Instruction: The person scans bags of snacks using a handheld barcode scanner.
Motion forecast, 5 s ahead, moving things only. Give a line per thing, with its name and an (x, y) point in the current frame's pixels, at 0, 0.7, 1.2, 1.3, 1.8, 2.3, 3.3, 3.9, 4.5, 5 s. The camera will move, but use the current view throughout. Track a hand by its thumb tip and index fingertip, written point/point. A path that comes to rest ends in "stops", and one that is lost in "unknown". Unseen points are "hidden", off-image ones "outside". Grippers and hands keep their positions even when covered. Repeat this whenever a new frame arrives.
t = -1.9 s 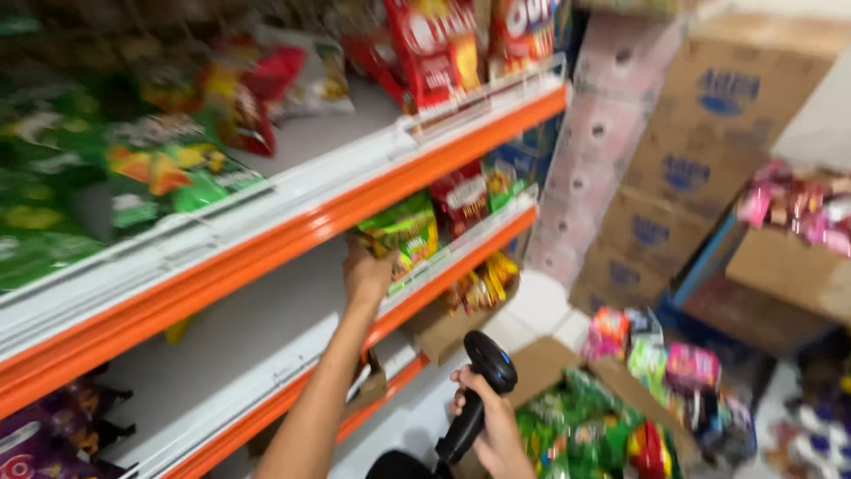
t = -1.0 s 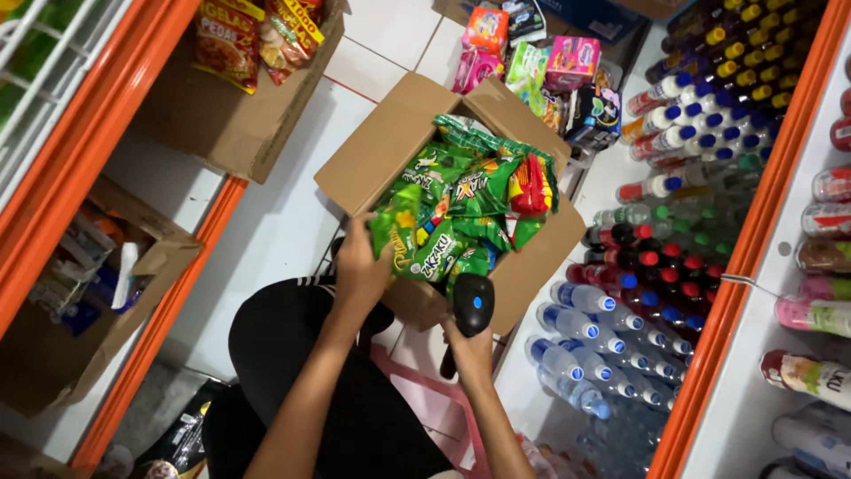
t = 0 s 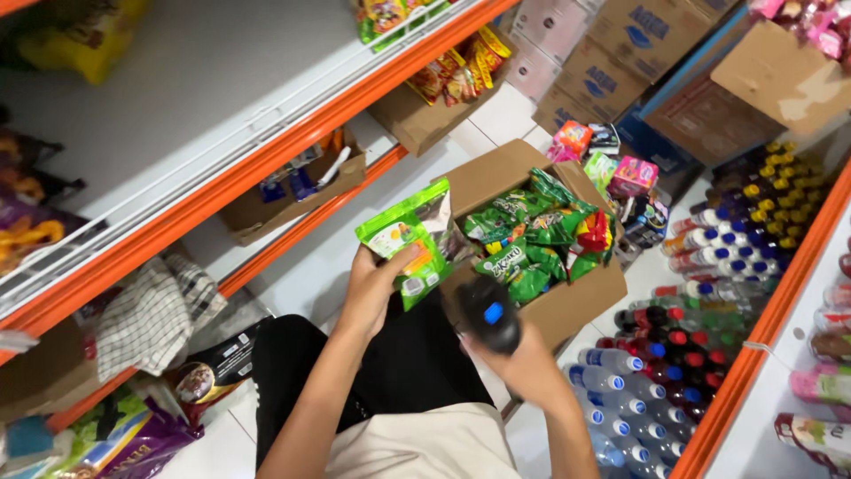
black handheld barcode scanner: (484, 313) (465, 302) (504, 225) (501, 203) (469, 163) (475, 195) (572, 335) (591, 323) (509, 263) (481, 234)
light green Piattos snack bag: (410, 243) (400, 244) (438, 180) (440, 146) outside outside hidden outside stops
red, yellow and green Chiki Twist bag: (593, 232) (593, 232) (593, 232) (593, 232) (593, 232) (593, 232) (608, 233) (580, 215) (453, 247) (423, 239)
left hand: (415, 249)/(403, 227) (407, 252)/(392, 230) (430, 199)/(371, 136) (437, 163)/(395, 110) outside (416, 4)/outside (613, 265)/(619, 242) (564, 223)/(560, 219) (420, 206)/(424, 186) (445, 241)/(402, 195)
right hand: (462, 343)/(471, 330) (418, 318)/(463, 283) (490, 219)/(479, 209) (487, 192)/(474, 182) (453, 154)/(451, 153) (462, 188)/(460, 185) (558, 325)/(557, 327) (575, 308)/(583, 306) (499, 266)/(482, 249) (448, 234)/(451, 226)

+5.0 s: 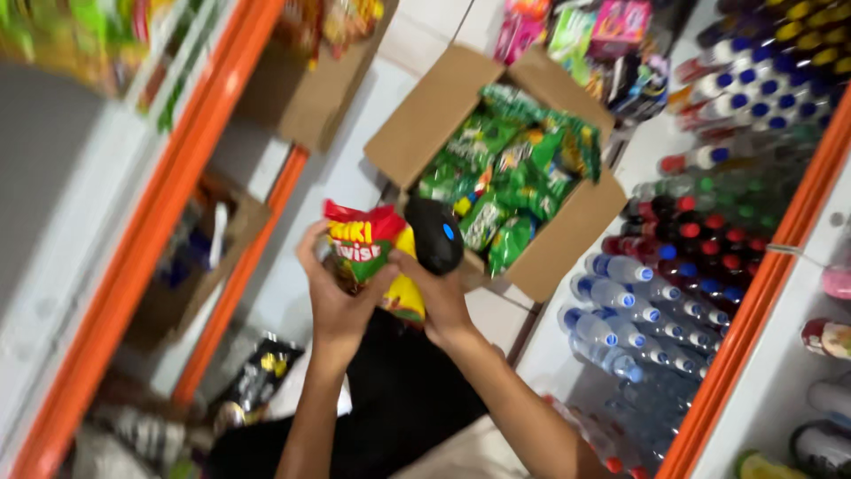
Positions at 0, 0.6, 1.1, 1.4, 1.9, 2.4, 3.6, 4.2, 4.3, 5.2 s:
black handheld barcode scanner: (433, 239) (432, 231) (428, 247) (432, 259) (420, 338) (434, 309) outside outside outside (559, 254)
red, yellow and green Chiki Twist bag: (375, 255) (362, 237) (320, 281) (271, 291) (240, 299) (266, 283) outside outside outside hidden
left hand: (393, 270)/(328, 222) (403, 264)/(336, 206) (308, 298)/(330, 240) (297, 293)/(278, 250) (275, 289)/(213, 257) (301, 278)/(243, 252) outside outside outside (499, 195)/(491, 171)
right hand: (395, 259)/(398, 237) (406, 258)/(406, 242) (389, 289)/(405, 262) (384, 301)/(400, 262) (410, 383)/(419, 367) (397, 358)/(405, 328) outside outside outside (534, 256)/(542, 257)

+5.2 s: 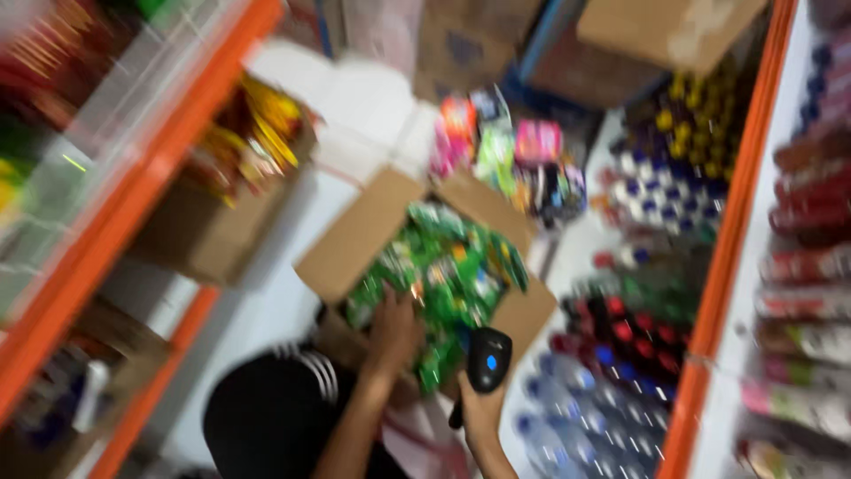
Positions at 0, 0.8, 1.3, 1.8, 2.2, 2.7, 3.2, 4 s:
black handheld barcode scanner: (484, 365) (491, 351) (496, 355) (412, 394) (302, 451) outside outside outside
green Zakaku seaweed snack bag: hidden (433, 338) (399, 310) (346, 392) outside outside outside outside
left hand: (419, 315)/(411, 292) (432, 355)/(416, 323) (408, 339)/(387, 312) (291, 441)/(245, 408) outside outside outside outside
right hand: (460, 369)/(470, 367) (466, 347)/(472, 353) (474, 352)/(485, 346) (362, 434)/(374, 391) outside/(286, 464) outside outside outside

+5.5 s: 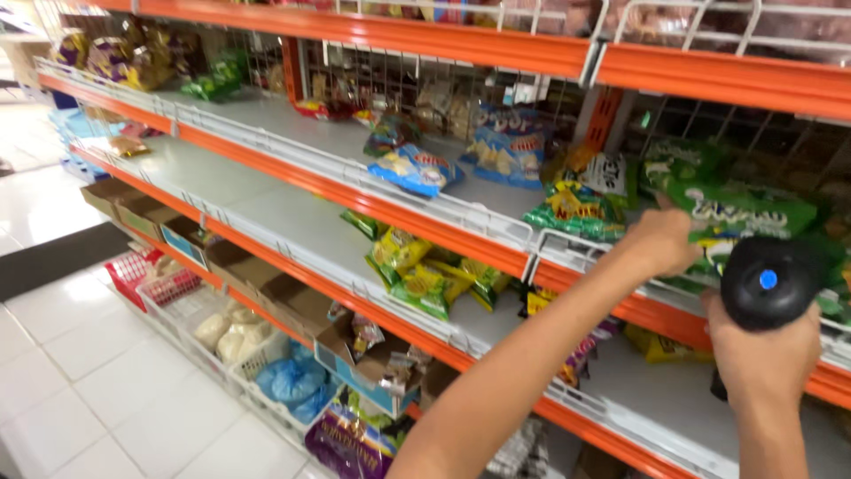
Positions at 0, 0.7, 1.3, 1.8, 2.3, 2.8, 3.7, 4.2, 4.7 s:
black handheld barcode scanner: (767, 286) (812, 327) outside outside outside outside outside outside outside
green Zakaku seaweed snack bag: (738, 229) (762, 247) (751, 260) stops
left hand: (698, 252)/(695, 220) (697, 275)/(754, 203) outside outside outside outside outside outside outside
right hand: (712, 298)/(756, 289) (743, 320)/(797, 307) outside outside outside outside outside outside outside

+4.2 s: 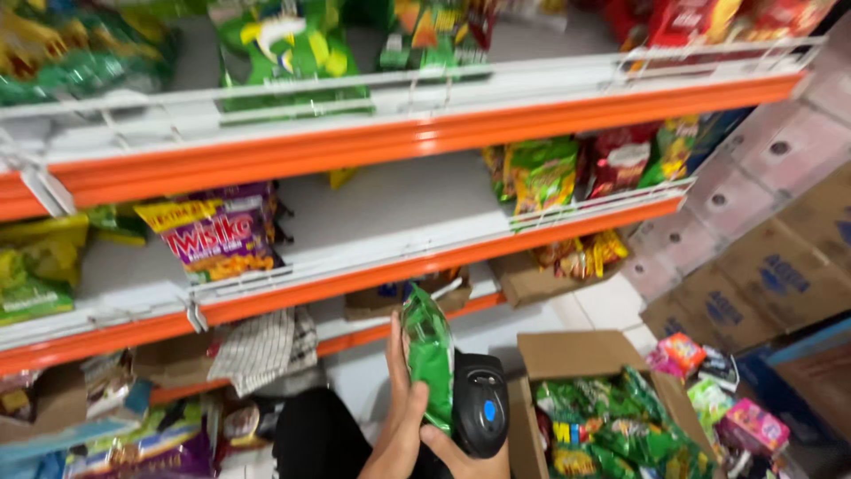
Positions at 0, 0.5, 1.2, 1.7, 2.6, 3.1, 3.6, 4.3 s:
black handheld barcode scanner: (479, 404) (577, 229) (528, 27) (625, 72) outside outside (568, 452) (425, 441)
green Maxi Corn snack bag: (428, 357) (473, 135) outside (433, 10) stops
green Maxi Corn snack bag: (636, 439) (636, 439) (636, 439) (636, 439) (636, 439) (646, 439) (511, 416) (361, 392)
left hand: (435, 383)/(398, 323) (481, 172)/(432, 102) (422, 34)/outside (539, 74)/(556, 5) outside (635, 456)/(650, 447) (500, 423)/(481, 369) (365, 415)/(357, 391)
right hand: (426, 429)/(453, 376) (552, 222)/(554, 204) (482, 36)/(495, 36) (578, 85)/(587, 44) outside outside (544, 449)/(550, 442) (400, 451)/(405, 435)

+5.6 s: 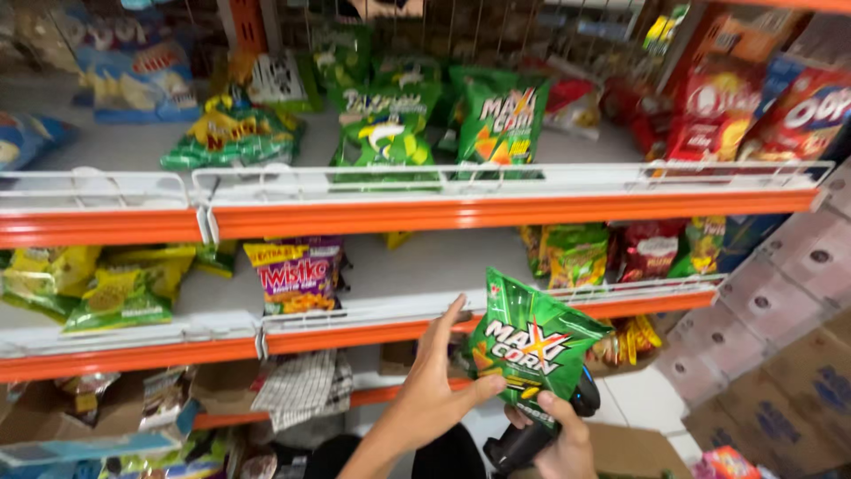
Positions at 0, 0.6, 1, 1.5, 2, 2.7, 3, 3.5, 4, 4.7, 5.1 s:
black handheld barcode scanner: (552, 419) (615, 225) (601, 151) (573, 167) outside outside outside outside outside outside (544, 395)
green Maxi Corn snack bag: (529, 346) (531, 104) (540, 94) (525, 118) hidden hidden hidden hidden hidden hidden (495, 140)
green Maxi Corn snack bag: outside outside outside outside outside outside outside outside (574, 466) (540, 431) (507, 305)
left hand: (495, 377)/(457, 302) (515, 140)/(470, 76) (515, 130)/(481, 37) (504, 173)/(518, 107) (578, 469)/(583, 456) outside outside outside (563, 462)/(553, 436) (526, 434)/(510, 403) (475, 371)/(438, 285)
right hand: (545, 393)/(529, 370) (564, 232)/(579, 224) (554, 162)/(564, 157) (538, 195)/(554, 188) outside outside outside outside outside outside (525, 383)/(516, 349)

